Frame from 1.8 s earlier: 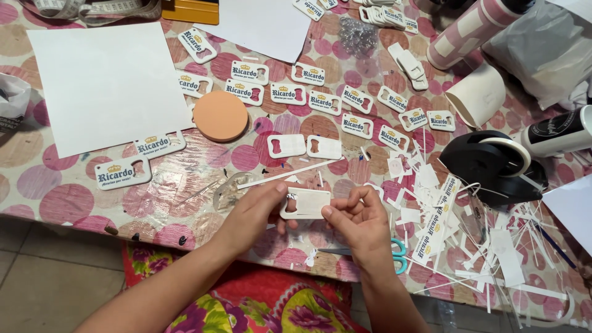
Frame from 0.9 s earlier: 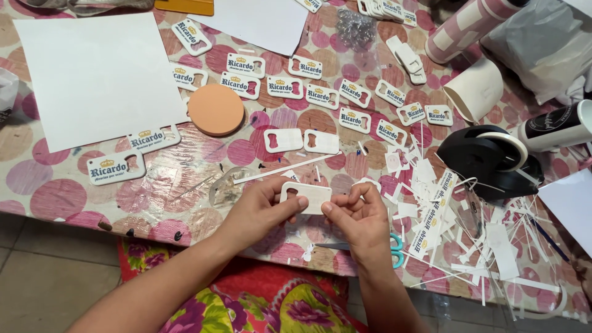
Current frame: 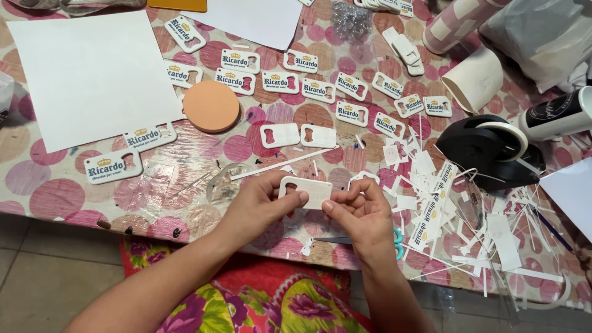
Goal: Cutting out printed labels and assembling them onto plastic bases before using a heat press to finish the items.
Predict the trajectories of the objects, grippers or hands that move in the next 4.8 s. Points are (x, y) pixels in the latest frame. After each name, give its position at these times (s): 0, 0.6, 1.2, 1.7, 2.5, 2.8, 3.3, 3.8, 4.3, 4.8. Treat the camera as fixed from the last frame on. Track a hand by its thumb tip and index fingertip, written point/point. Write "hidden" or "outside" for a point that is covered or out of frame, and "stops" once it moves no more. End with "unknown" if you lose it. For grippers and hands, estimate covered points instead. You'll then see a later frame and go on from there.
white plastic bottle opener: (306, 193) (306, 192) (307, 192) (308, 192) (313, 194) (355, 193) hidden hidden hidden (443, 178)
left hand: (304, 194)/(301, 195) (304, 193)/(305, 191) (306, 193)/(304, 193) (307, 195)/(303, 197) (317, 196)/(307, 202) (365, 199)/(360, 200) (491, 156)/(488, 158) (492, 169)/(483, 171) (502, 176)/(501, 177) (453, 184)/(438, 188)
right hand: (329, 204)/(351, 196) (329, 202)/(350, 196) (331, 202)/(351, 194) (328, 194)/(349, 186) (332, 196)/(356, 191) (368, 204)/(392, 198) (512, 157)/(504, 164) (545, 189)/(536, 191) (533, 189)/(528, 183) (460, 207)/(467, 201)

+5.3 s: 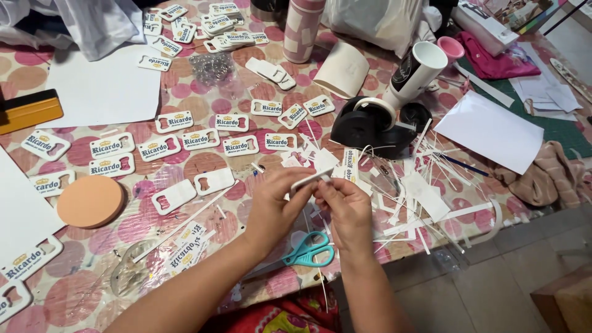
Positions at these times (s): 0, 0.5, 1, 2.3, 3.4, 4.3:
white plastic bottle opener: (312, 179) (307, 183) (304, 189) (259, 227) (225, 205) (225, 205)
white plastic bottle opener: hidden hidden hidden hidden (264, 226) (201, 228)
left hand: (315, 186)/(319, 180) (314, 184)/(308, 197) (309, 190)/(297, 201) (232, 281)/(225, 263) (202, 261)/(202, 236) (177, 249)/(181, 229)
right hand: (323, 182)/(321, 182) (319, 184)/(335, 198) (316, 198)/(313, 199) (277, 216)/(274, 221) (270, 225)/(255, 205) (199, 245)/(188, 225)

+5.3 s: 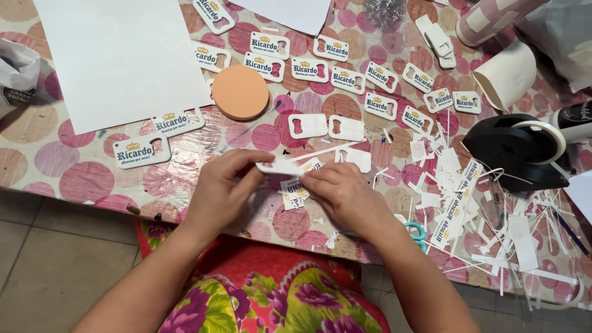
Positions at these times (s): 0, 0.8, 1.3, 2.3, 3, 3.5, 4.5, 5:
white plastic bottle opener: (279, 167) (299, 168) (312, 182) (316, 181) (319, 184) (322, 183) (396, 194) hidden
small paper label: (310, 172) (335, 180) (322, 182) (325, 181) (328, 184) (330, 184) (404, 197) hidden
left hand: (265, 170)/(273, 158) (285, 163)/(291, 145) (308, 191)/(310, 161) (313, 187)/(314, 157) (312, 190)/(315, 163) (307, 162)/(323, 159) (409, 204)/(398, 202) (528, 151)/(521, 152)
right hand: (309, 193)/(302, 183) (353, 183)/(348, 174) (334, 182)/(332, 176) (340, 195)/(360, 186) (342, 190)/(363, 181) (345, 188)/(368, 181) (406, 205)/(433, 198) (543, 162)/(534, 161)

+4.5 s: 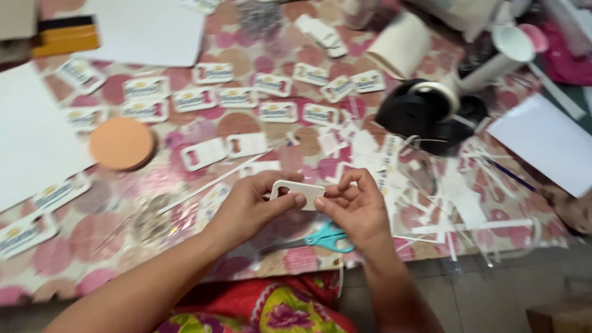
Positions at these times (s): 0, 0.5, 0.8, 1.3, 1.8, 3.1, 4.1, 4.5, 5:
white plastic bottle opener: (298, 195) hidden hidden hidden hidden (361, 158) (328, 204) (311, 229) (288, 265)
small paper label: (307, 196) hidden hidden hidden hidden (370, 157) (338, 204) (317, 231) (285, 234)
left hand: (301, 204)/(295, 203) (427, 113)/(424, 115) (424, 112)/(427, 114) (448, 126)/(443, 128) (444, 118)/(444, 116) (367, 167)/(369, 166) (333, 203)/(323, 207) (317, 233)/(309, 233) (287, 275)/(290, 262)
right hand: (319, 202)/(343, 187) (453, 118)/(448, 118) (473, 120)/(471, 123) (464, 139)/(461, 142) (465, 130)/(468, 133) (368, 163)/(366, 171) (345, 220)/(343, 208) (315, 261)/(324, 218) (301, 263)/(297, 255)

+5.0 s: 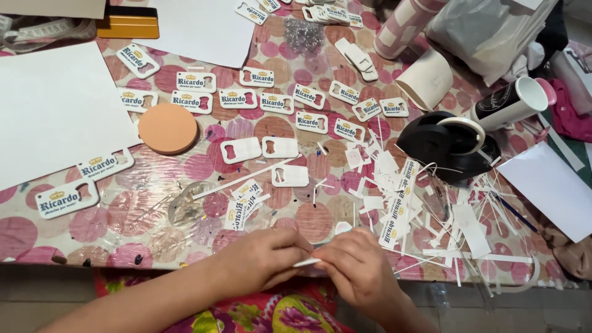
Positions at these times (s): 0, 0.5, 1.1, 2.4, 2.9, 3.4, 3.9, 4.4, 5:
white plastic bottle opener: (308, 262) (265, 232) (293, 171) (256, 163) (270, 142) (254, 145) (254, 150) (255, 149) (256, 160)
stack of white bottle openers: (357, 59) (357, 59) (357, 59) (357, 59) (357, 59) (349, 51) (356, 54) (363, 57) (235, 122)
small paper label: (306, 233) (274, 232) (300, 171) hidden hidden hidden hidden hidden hidden
left hand: (308, 271)/(309, 259) (271, 234)/(273, 228) (193, 133)/(189, 113) (241, 180)/(247, 129) (266, 150)/(262, 122) (265, 126)/(270, 128) (263, 131)/(268, 131) (263, 129)/(271, 131) (239, 118)/(259, 122)
right hand: (321, 262)/(318, 253) (269, 248)/(277, 228) (302, 185)/(300, 161) (270, 183)/(267, 161) (269, 162)/(275, 136) (337, 65)/(360, 55) (337, 57)/(356, 34) (349, 54)/(367, 43) (237, 128)/(250, 123)

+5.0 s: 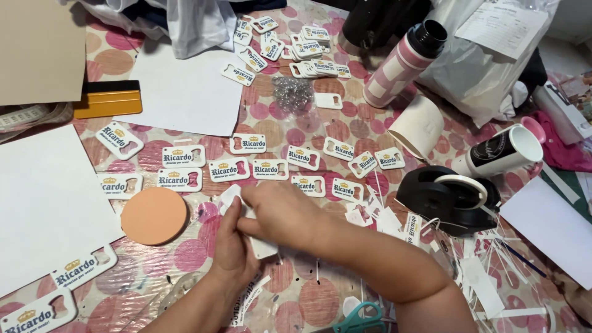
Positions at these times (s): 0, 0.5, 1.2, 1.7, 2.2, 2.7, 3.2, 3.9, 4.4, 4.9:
white plastic bottle opener: (259, 240) (265, 253) (278, 278) outside outside outside (181, 311) outside hidden hidden
stack of white bottle openers: (233, 200) (254, 213) (262, 228) (198, 319) outside (213, 312) (154, 283) hidden hidden hidden
white plastic bottle opener: (327, 100) (324, 101) (290, 243) (223, 323) outside (221, 332) (180, 292) outside hidden hidden
left hand: (238, 197)/(260, 198) (265, 205)/(278, 210) (292, 234)/(287, 215) (206, 324)/(220, 307) outside/(262, 328) (231, 317)/(243, 296) (195, 285)/(198, 277) outside unknown
right hand: (239, 222)/(252, 212) (331, 111)/(322, 85) (289, 261)/(305, 212) outside outside outside outside/(155, 304) unknown

